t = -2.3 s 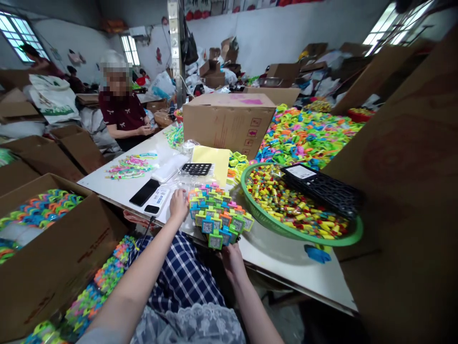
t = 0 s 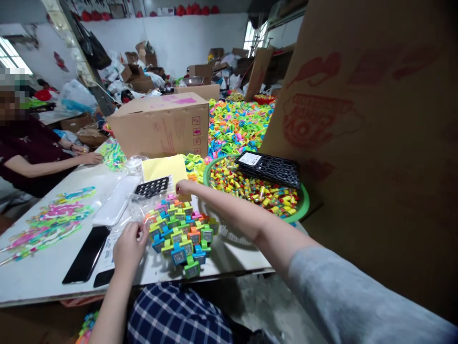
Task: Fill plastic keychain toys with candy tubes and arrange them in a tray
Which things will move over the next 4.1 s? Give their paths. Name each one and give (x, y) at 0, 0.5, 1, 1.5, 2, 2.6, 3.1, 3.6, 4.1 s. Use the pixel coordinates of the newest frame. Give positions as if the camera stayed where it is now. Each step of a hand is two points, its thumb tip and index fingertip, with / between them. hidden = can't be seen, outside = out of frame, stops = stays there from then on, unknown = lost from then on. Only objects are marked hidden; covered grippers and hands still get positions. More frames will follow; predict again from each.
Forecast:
left hand: (146, 227)/(143, 234) (147, 222)/(144, 231) (156, 225)/(150, 231) (156, 219)/(157, 217) (144, 222)/(145, 217) (145, 242)/(142, 249) (148, 248)/(147, 250) unknown
right hand: (168, 182)/(170, 182) (156, 204)/(153, 203) (176, 192)/(172, 191) (183, 199)/(175, 200) (189, 204)/(178, 204) (198, 205)/(196, 209) (222, 223)/(217, 217) (201, 254)/(204, 256) (191, 254)/(190, 246)

